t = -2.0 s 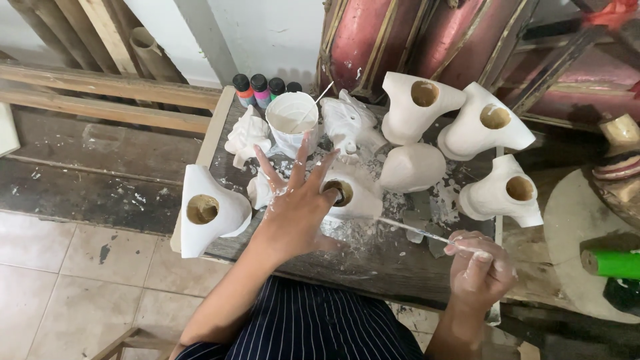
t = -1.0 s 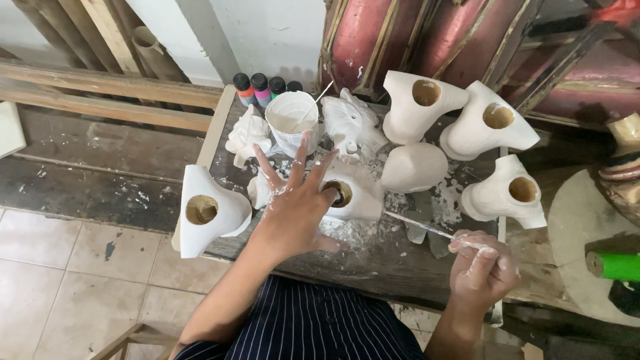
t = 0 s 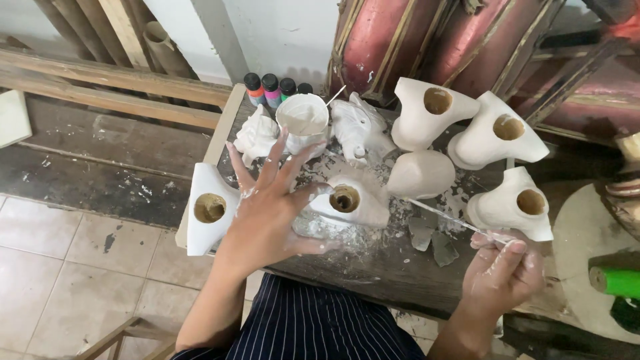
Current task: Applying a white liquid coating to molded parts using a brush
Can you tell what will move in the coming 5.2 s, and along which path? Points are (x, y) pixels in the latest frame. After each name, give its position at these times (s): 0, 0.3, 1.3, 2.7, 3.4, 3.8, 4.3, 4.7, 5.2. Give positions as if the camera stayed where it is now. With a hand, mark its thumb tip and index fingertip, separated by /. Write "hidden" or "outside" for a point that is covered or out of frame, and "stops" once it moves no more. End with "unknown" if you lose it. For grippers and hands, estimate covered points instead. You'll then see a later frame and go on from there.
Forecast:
white molded torso piece: (350, 203) (350, 203) (350, 203) (385, 238) (379, 231) (365, 231) (352, 221) (366, 206) (403, 210)
thin paintbrush: (458, 221) (426, 179) (295, 115) stops
left hand: (338, 249)/(325, 193) (290, 208)/(286, 190) (158, 154)/(225, 137) (134, 145)/(188, 140) (131, 134)/(180, 124) (128, 140)/(171, 125) (124, 141)/(186, 127) (127, 149)/(178, 133) (160, 164)/(199, 145)
right hand: (519, 242)/(495, 240) (476, 189)/(457, 185) (359, 204)/(341, 189) (434, 262)/(396, 255) (422, 247)/(381, 221) (386, 254)/(367, 236) (344, 227)/(347, 246) (397, 215)/(371, 228) (446, 257)/(423, 229)

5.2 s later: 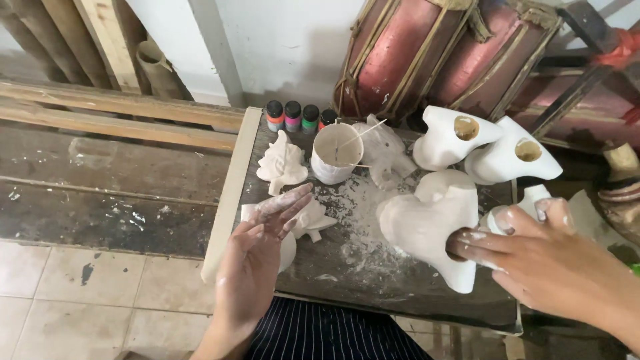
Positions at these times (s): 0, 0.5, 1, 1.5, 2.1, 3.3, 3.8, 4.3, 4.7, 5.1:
white molded torso piece: (435, 228) (464, 240) (449, 214) (442, 207) (419, 195) (382, 198) (383, 203) (388, 205) stops
thin paintbrush: (337, 150) (337, 150) (337, 150) (337, 150) (337, 150) (337, 150) (337, 150) (337, 150) (340, 133) (337, 109)
left hand: (261, 228)/(297, 205) (348, 231)/(362, 202) (358, 260)/(368, 222) (363, 276)/(380, 245) (357, 277)/(379, 242) (348, 230)/(359, 219) (339, 239)/(358, 222) (348, 258)/(362, 236) (335, 264)/(353, 246) (334, 267)/(354, 252)
right hand: (502, 279)/(475, 253) (545, 293)/(518, 266) (535, 238)/(516, 224) (522, 204)/(496, 208) (479, 168)/(452, 177) (427, 206)/(423, 211) (422, 214)/(437, 221) (346, 135)/(340, 119) (344, 124)/(351, 122) (332, 134)/(336, 138)

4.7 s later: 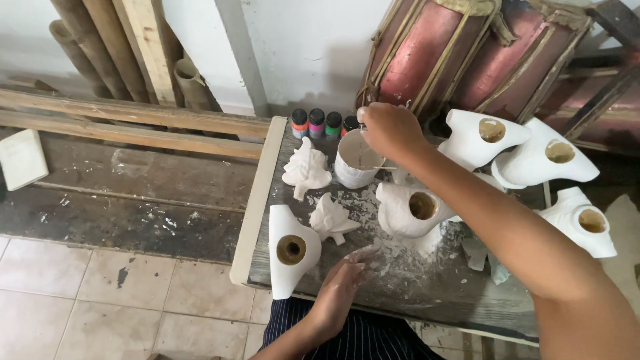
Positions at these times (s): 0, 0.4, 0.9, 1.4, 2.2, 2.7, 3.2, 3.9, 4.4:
thin paintbrush: (362, 140) (359, 117) (362, 111) (496, 197) (457, 225) (453, 245) (458, 228) (463, 215) (459, 208)
left hand: (358, 267)/(376, 251) (358, 271)/(377, 257) (357, 273)/(373, 259) (364, 266)/(360, 231) (403, 253)/(370, 213) (403, 248)/(372, 210) (404, 243)/(373, 207) (403, 243)/(363, 206) (404, 244)/(372, 208)
right hand: (365, 131)/(373, 129) (354, 141)/(357, 145) (347, 137)/(355, 145) (574, 188)/(559, 199) (500, 241)/(499, 234) (492, 259)/(484, 250) (504, 244)/(499, 239) (511, 225)/(499, 220) (508, 217)/(496, 214)

